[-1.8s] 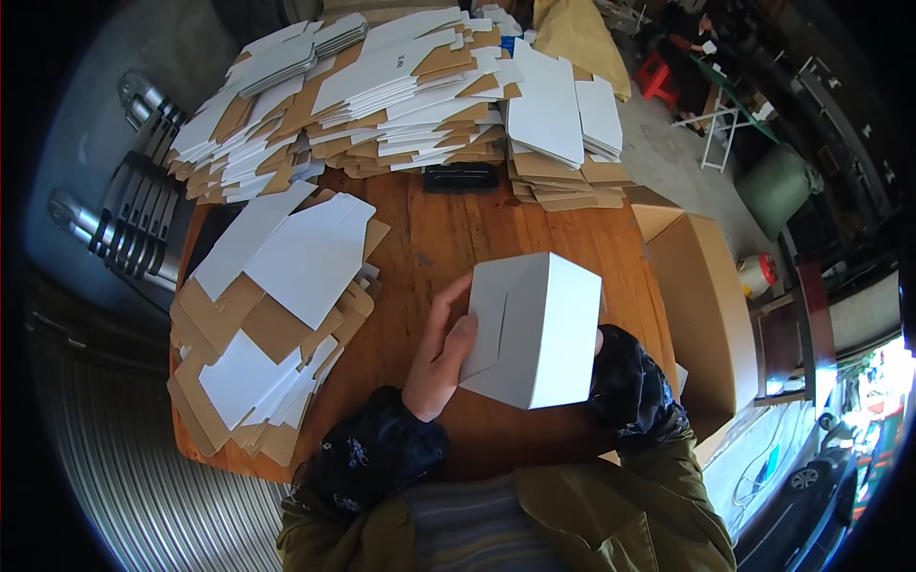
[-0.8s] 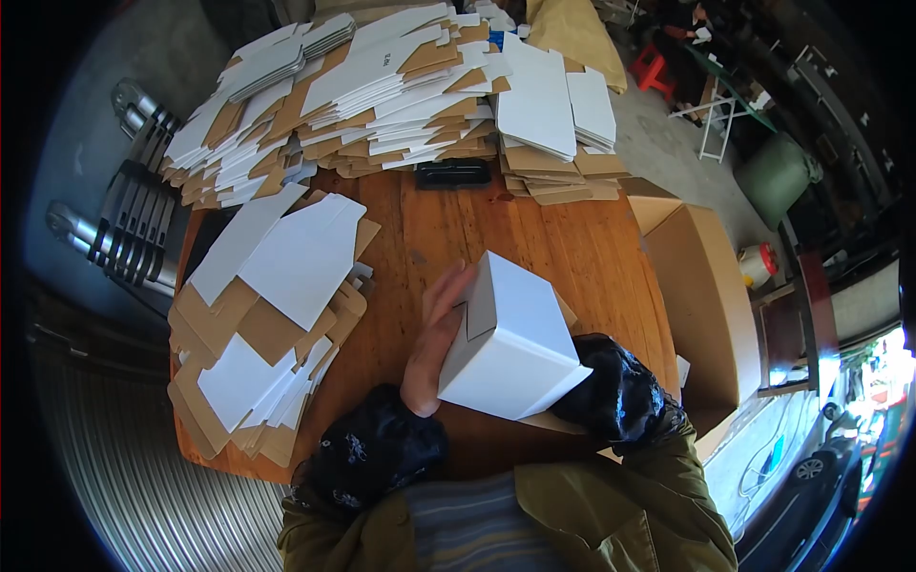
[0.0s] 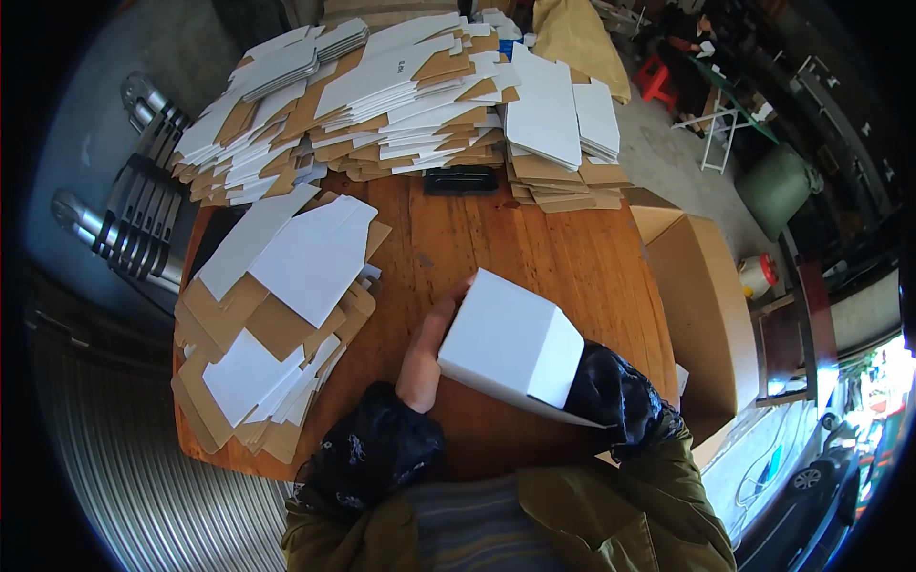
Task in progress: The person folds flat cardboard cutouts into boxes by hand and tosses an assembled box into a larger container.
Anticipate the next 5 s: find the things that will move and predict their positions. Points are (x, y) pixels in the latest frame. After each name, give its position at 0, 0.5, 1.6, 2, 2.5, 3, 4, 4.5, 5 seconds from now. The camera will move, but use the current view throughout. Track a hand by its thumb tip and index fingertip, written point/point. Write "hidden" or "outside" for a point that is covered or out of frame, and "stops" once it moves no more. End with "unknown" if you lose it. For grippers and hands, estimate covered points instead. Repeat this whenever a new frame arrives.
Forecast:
white cardboard box: (508, 343) (501, 334) (524, 344) (530, 344) (488, 290) (482, 312) (492, 314) (497, 323) (497, 329)
left hand: (443, 303)/(471, 283) (426, 295)/(460, 283) (472, 317)/(472, 275) (488, 345)/(478, 276) (404, 283)/(441, 269) (398, 283)/(427, 280) (456, 320)/(476, 304) (457, 329)/(461, 290) (488, 382)/(465, 294)
right hand: (513, 314)/(479, 299) (492, 314)/(460, 289) (538, 325)/(496, 305) (559, 325)/(516, 296) (571, 282)/(566, 274) (568, 318)/(527, 254) (532, 320)/(520, 294) (520, 328)/(527, 283) (522, 386)/(517, 292)

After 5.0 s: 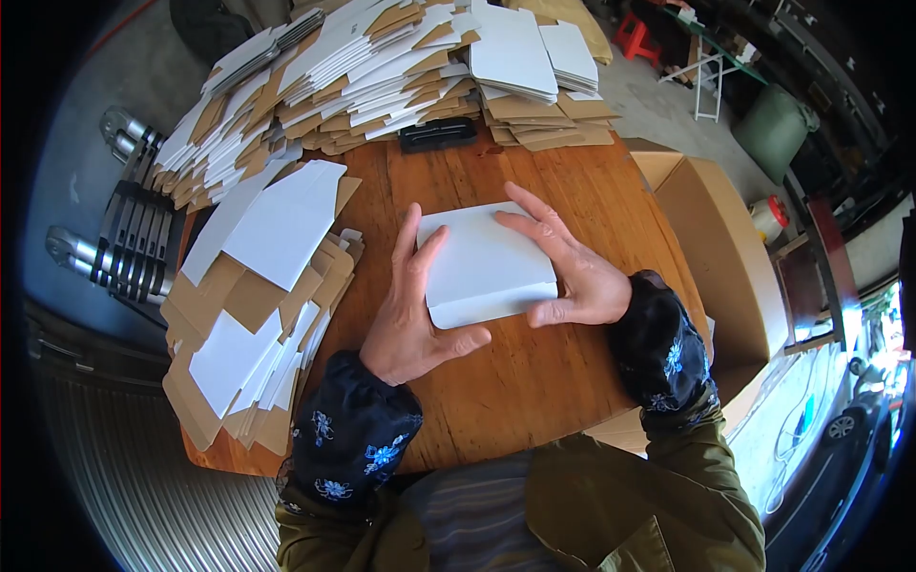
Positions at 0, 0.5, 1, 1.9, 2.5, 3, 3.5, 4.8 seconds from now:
left hand: (486, 330)/(443, 229) (475, 300)/(445, 229) (477, 302)/(447, 236) (463, 310)/(453, 246) (446, 292)/(457, 248) (440, 293)/(455, 246) (438, 288)/(455, 244) (475, 309)/(440, 235)
right hand: (526, 329)/(504, 220) (515, 305)/(505, 225) (513, 303)/(497, 243) (513, 310)/(491, 257) (518, 295)/(488, 262) (517, 298)/(489, 259) (517, 292)/(490, 250) (526, 286)/(486, 247)

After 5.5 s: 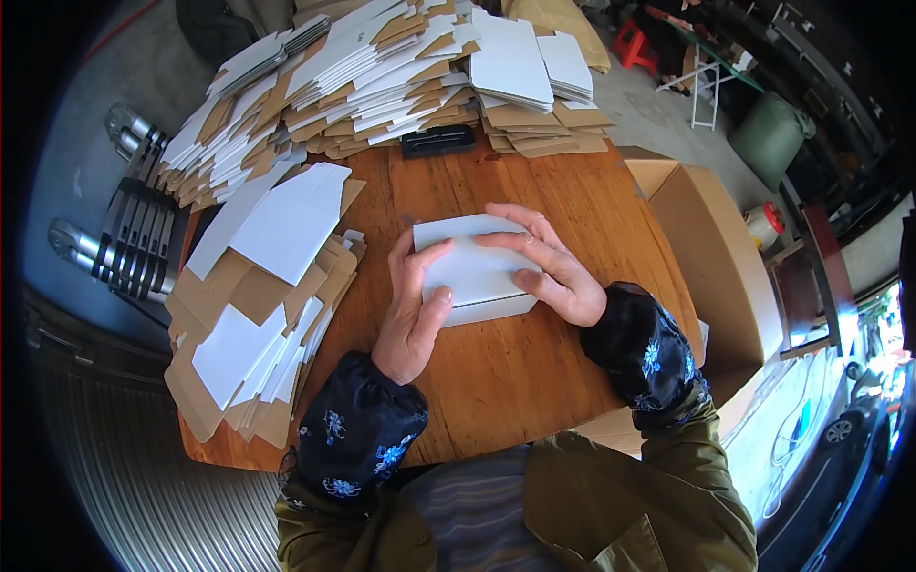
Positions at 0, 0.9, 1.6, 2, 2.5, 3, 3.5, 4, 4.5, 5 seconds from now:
white cardboard box: (475, 267) (475, 268) (478, 267) (486, 269) (522, 200) (732, 239) hidden hidden hidden hidden
flat white and brown cardboard cutout: (258, 239) (258, 239) (258, 239) (258, 239) (258, 239) (258, 239) (258, 239) (254, 245) (512, 247) (488, 284)
left hand: (443, 294)/(446, 244) (454, 292)/(451, 248) (430, 279)/(432, 237) (415, 281)/(419, 225) (431, 277)/(431, 228) (446, 282)/(450, 240) (454, 284)/(464, 270) (460, 298)/(457, 292) (412, 274)/(428, 257) (391, 254)/(389, 232)
right hand: (520, 282)/(485, 245) (490, 298)/(479, 245) (513, 312)/(494, 232) (527, 294)/(505, 219) (600, 188)/(537, 191) (732, 209)/(695, 195) (499, 192)/(481, 189) (352, 198)/(357, 207) (578, 182)/(553, 190) (550, 207)/(547, 216)

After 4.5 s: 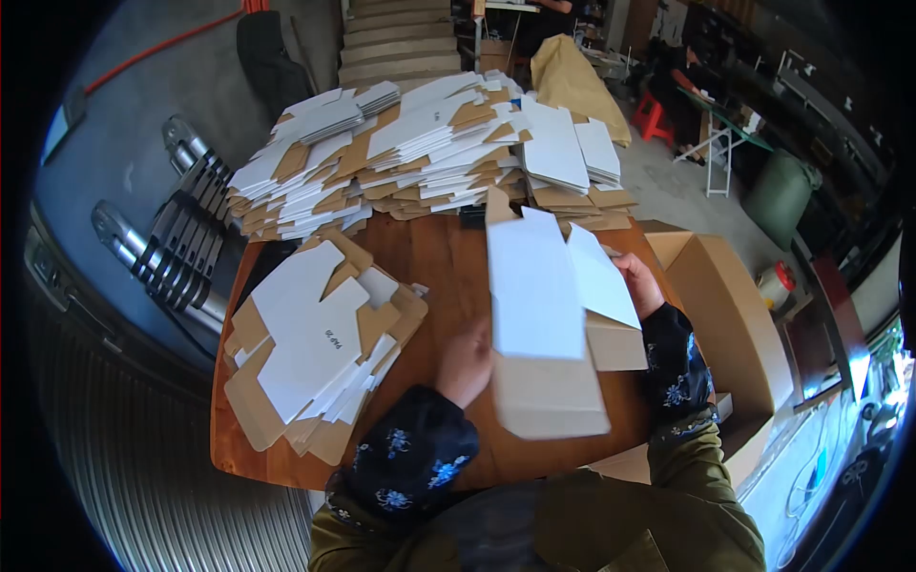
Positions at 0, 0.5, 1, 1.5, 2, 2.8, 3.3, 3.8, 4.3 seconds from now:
flat white and brown cardboard cutout: (555, 307) (530, 340) (521, 336) (526, 316) (499, 334) (502, 338) (509, 331) (514, 322) (516, 314)
left hand: (476, 323)/(489, 312) (462, 305)/(455, 288) (511, 329)/(479, 289) (511, 311)/(484, 280) (445, 307)/(482, 290) (477, 335)/(485, 324) (480, 359)/(475, 328) (472, 323)/(475, 309) (471, 314)/(475, 304)
right hand: (609, 255)/(589, 261) (585, 276)/(582, 284) (555, 286)/(571, 263) (560, 277)/(562, 250) (500, 328)/(514, 276) (512, 341)/(522, 290) (538, 311)/(544, 268) (551, 300)/(555, 268) (552, 295)/(559, 261)

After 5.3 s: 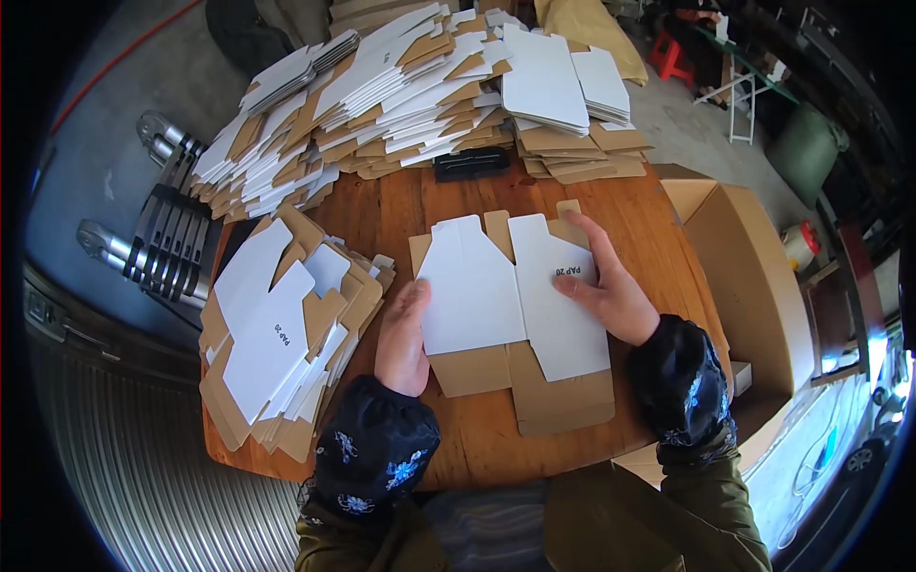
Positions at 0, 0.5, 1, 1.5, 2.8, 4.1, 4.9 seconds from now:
flat white and brown cardboard cutout: (512, 307) (528, 307) (551, 310) (525, 327) (514, 335) (534, 326) (505, 316)
left hand: (422, 281)/(440, 282) (432, 276)/(447, 276) (474, 273)/(456, 256) (472, 283)/(502, 275) (492, 345)/(452, 293) (488, 317)/(454, 284) (440, 295)/(462, 289)
right hand: (557, 283)/(566, 221) (571, 263)/(570, 241) (580, 245)/(565, 244) (499, 268)/(515, 243) (521, 300)/(527, 251) (585, 234)/(565, 229) (549, 268)/(586, 211)

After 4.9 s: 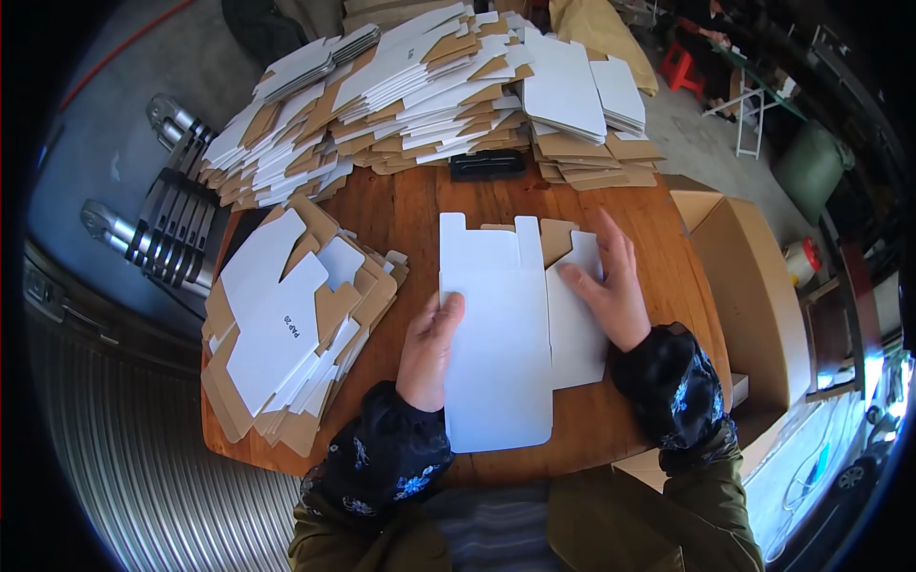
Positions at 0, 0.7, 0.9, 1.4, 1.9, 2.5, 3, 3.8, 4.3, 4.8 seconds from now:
flat white and brown cardboard cutout: (518, 317) (523, 319) (529, 311) (523, 302) (532, 303) (534, 303) (510, 305) (514, 307) stops
left hand: (457, 294)/(477, 288) (437, 280)/(466, 277) (459, 291)/(479, 285) (451, 290)/(468, 282) (459, 283)/(477, 268) (477, 294)/(473, 257) (441, 279)/(470, 269) (443, 283)/(463, 279) (449, 285)/(462, 276) (457, 280)/(453, 266)
right hand: (563, 272)/(600, 218) (569, 264)/(594, 214) (580, 254)/(604, 210) (594, 243)/(582, 225) (586, 273)/(540, 268) (584, 273)/(558, 224) (544, 296)/(569, 236) (564, 271)/(590, 219) (566, 268)/(587, 216) (571, 274)/(579, 216)

